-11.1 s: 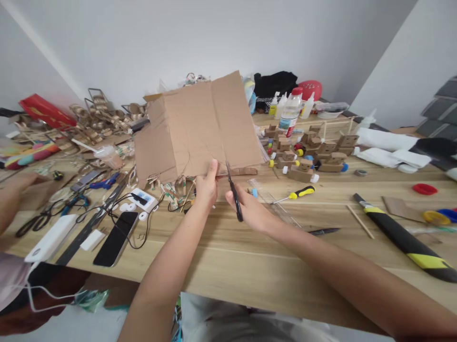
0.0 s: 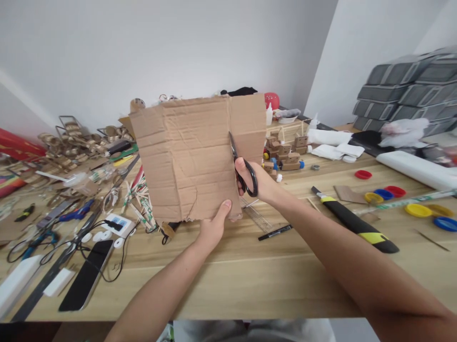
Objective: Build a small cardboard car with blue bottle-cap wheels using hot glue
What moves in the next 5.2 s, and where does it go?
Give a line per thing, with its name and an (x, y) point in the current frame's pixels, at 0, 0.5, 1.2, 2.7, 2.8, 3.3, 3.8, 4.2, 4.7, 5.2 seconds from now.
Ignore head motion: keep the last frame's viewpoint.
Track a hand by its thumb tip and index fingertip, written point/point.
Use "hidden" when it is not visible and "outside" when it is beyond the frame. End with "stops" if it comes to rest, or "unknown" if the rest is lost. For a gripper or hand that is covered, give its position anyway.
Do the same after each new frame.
large cardboard sheet: (194, 160) (194, 159) (203, 165) (208, 169) (208, 169) (205, 168) (203, 168) (210, 170) (210, 168) (160, 125)
black-handled scissors: (241, 168) (241, 168) (251, 161) (258, 155) (258, 155) (260, 154) (260, 153) (271, 146) (266, 148) (289, 135)
left hand: (230, 196)/(227, 199) (229, 197)/(226, 199) (237, 204)/(227, 197) (242, 209)/(235, 206) (242, 209)/(234, 204) (237, 208)/(231, 202) (235, 206)/(228, 201) (238, 212)/(230, 203) (239, 211)/(233, 202) (180, 167)/(173, 159)
right hand: (236, 154)/(236, 183) (233, 160)/(233, 180) (242, 146)/(238, 174) (239, 134)/(252, 168) (238, 135)/(252, 168) (238, 133)/(251, 165) (243, 125)/(249, 162) (251, 118)/(256, 155) (246, 125)/(258, 159) (283, 95)/(278, 145)

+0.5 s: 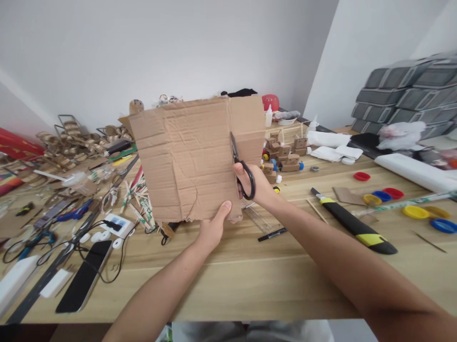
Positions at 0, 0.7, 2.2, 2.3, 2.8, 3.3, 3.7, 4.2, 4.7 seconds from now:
large cardboard sheet: (194, 160) (203, 165) (208, 170) (208, 169) (205, 168) (203, 169) (210, 171) (210, 169) (161, 125)
black-handled scissors: (241, 168) (252, 162) (258, 156) (258, 156) (260, 155) (261, 154) (272, 148) (267, 149) (290, 136)
left hand: (229, 197)/(226, 199) (237, 205)/(227, 198) (242, 210)/(235, 206) (242, 210)/(234, 205) (236, 209)/(231, 203) (235, 207)/(228, 201) (238, 213)/(230, 204) (239, 211)/(232, 203) (180, 167)/(173, 159)
right hand: (234, 161)/(233, 181) (243, 146)/(239, 174) (240, 135)/(252, 169) (239, 136)/(252, 168) (239, 134)/(251, 166) (244, 126)/(249, 163) (251, 119)/(256, 156) (247, 126)/(258, 160) (284, 97)/(279, 146)

